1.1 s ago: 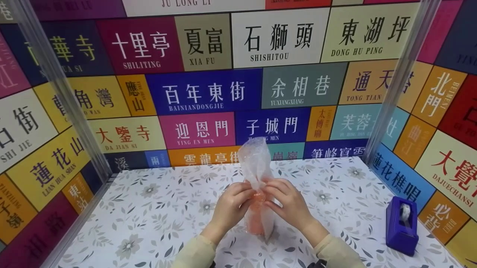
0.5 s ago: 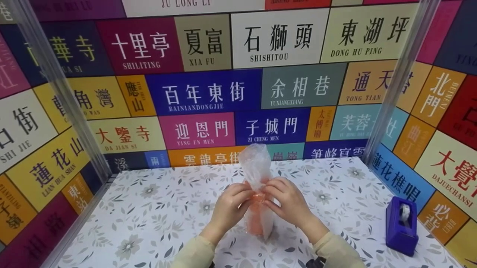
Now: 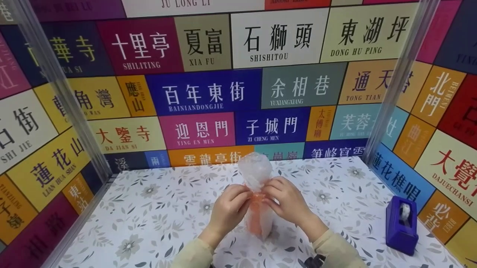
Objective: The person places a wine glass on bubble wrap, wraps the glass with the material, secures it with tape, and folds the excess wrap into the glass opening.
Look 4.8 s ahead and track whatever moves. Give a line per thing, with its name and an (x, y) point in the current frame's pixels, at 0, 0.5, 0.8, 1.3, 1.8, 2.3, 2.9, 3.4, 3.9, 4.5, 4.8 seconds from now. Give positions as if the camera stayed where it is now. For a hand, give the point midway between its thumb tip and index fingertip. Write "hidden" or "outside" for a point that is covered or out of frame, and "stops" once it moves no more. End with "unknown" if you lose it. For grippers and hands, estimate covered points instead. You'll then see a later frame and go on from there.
left hand: (258, 193) (262, 192) (264, 192) (263, 192) (262, 193) (262, 193) (262, 193) (260, 193) (262, 191) (268, 193) (268, 195)

